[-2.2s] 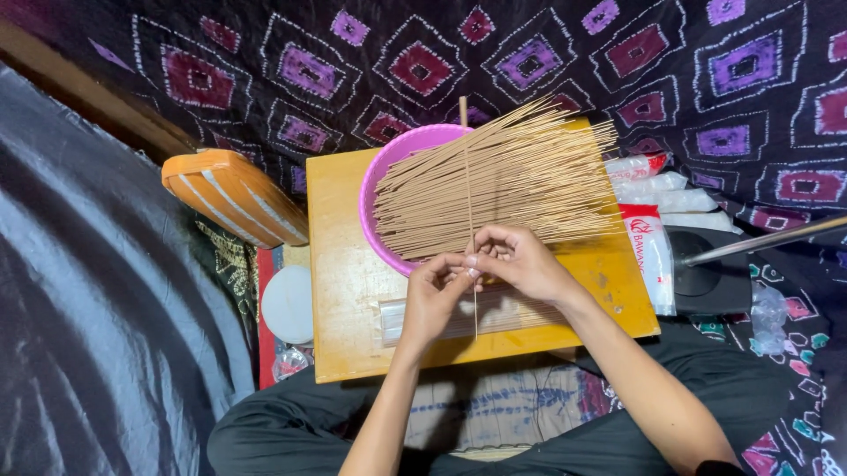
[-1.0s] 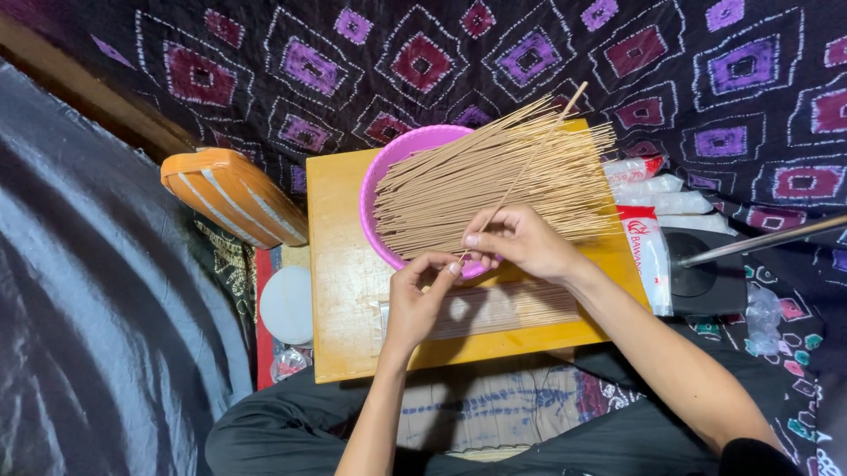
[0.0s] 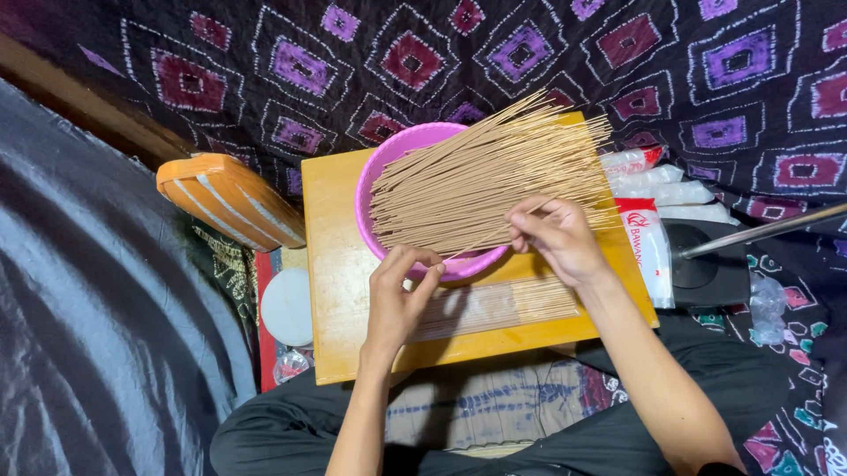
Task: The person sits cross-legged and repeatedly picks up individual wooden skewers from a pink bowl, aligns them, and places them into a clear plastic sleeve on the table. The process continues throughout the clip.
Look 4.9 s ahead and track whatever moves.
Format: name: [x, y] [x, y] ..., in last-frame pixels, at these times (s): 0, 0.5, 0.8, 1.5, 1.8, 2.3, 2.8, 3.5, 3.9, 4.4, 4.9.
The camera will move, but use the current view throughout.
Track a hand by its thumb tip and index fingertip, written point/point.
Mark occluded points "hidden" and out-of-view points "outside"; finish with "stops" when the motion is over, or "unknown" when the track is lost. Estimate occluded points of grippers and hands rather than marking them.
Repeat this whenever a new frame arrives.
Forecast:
thin wooden skewer: [516, 234] [514, 238] [501, 242] [484, 262] [514, 249] [477, 282] [484, 285] [468, 273] [453, 238] [461, 249] [454, 239]
left hand: [443, 269]/[443, 264] [434, 267]/[434, 268] [416, 268]/[418, 271] [464, 283]/[459, 280] [449, 328]/[449, 318] [479, 306]/[488, 291] [476, 320]/[490, 320] [468, 299]/[484, 296] [460, 254]/[471, 250] [451, 219]/[465, 215] [409, 178]/[420, 170]
right hand: [515, 216]/[510, 210] [539, 219]/[531, 217] [592, 204]/[580, 201] [482, 257]/[475, 255] [554, 204]/[547, 203] [484, 248]/[481, 247] [511, 184]/[506, 188] [536, 149]/[515, 141] [486, 281]/[472, 294] [471, 304]/[469, 305] [485, 302]/[485, 294]

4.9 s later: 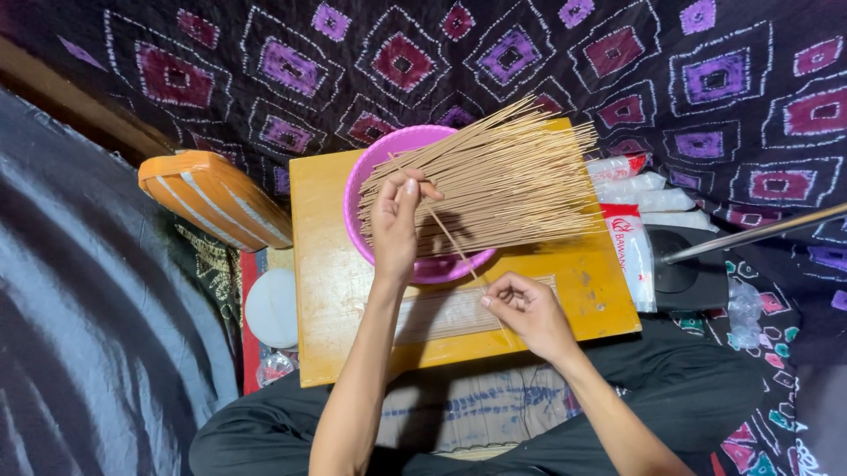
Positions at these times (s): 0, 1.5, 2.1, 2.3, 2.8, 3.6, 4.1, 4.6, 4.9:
thin wooden skewer: [454, 243] [423, 274] [426, 267] [413, 277] [407, 280] [418, 285] [445, 283] [406, 296] [413, 288]
left hand: [411, 181]/[422, 174] [481, 280]/[477, 271] [424, 268]/[420, 259] [464, 281]/[459, 271] [474, 284]/[471, 273] [480, 291]/[474, 281] [402, 282]/[396, 275] [467, 295]/[460, 285] [456, 286]/[450, 279]
right hand: [484, 307]/[484, 299] [490, 285]/[482, 281] [495, 278]/[487, 275] [484, 286]/[477, 281] [481, 286]/[473, 282] [482, 296]/[473, 291] [531, 287]/[522, 285] [492, 298]/[485, 293] [499, 291]/[491, 287]

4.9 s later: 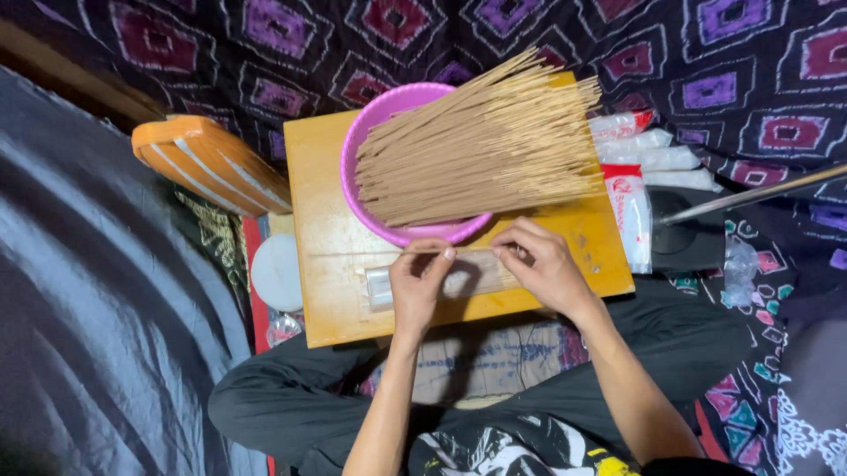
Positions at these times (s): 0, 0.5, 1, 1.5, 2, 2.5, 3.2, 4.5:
thin wooden skewer: [410, 251] [421, 248] [421, 250] [415, 259] [431, 248] [435, 236] [460, 235] [505, 203]
left hand: [454, 248]/[449, 241] [462, 247]/[456, 238] [479, 248]/[475, 240] [480, 255]/[476, 246] [466, 248]/[461, 239] [435, 234]/[428, 227] [409, 238]/[404, 231] [482, 260]/[475, 257]
right hand: [500, 252]/[491, 249] [492, 254]/[485, 250] [488, 254]/[477, 251] [484, 258]/[477, 255] [496, 252]/[487, 247] [513, 242]/[504, 235] [542, 237]/[533, 232] [589, 219]/[583, 216]

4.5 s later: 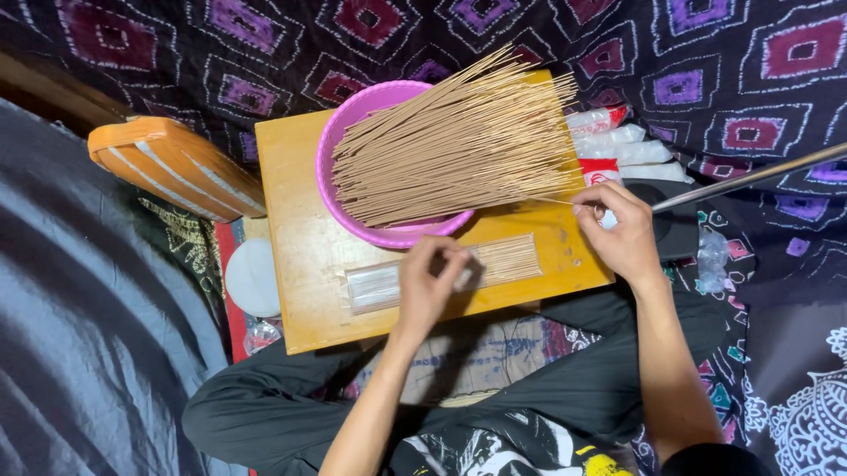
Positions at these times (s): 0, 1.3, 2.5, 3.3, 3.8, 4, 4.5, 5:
thin wooden skewer: [492, 194] [537, 247] [504, 250] [491, 250] [481, 250] [479, 252] [469, 244] [455, 253]
left hand: [471, 252]/[464, 249] [476, 277]/[477, 271] [428, 284]/[430, 265] [427, 285]/[432, 269] [428, 284]/[432, 270] stops
right hand: [577, 207]/[571, 205] [629, 243]/[622, 242] [597, 236]/[594, 230] [578, 236]/[586, 234] [563, 236]/[576, 234] [557, 238]/[573, 233] [553, 238]/[561, 235] [544, 241]/[543, 238]

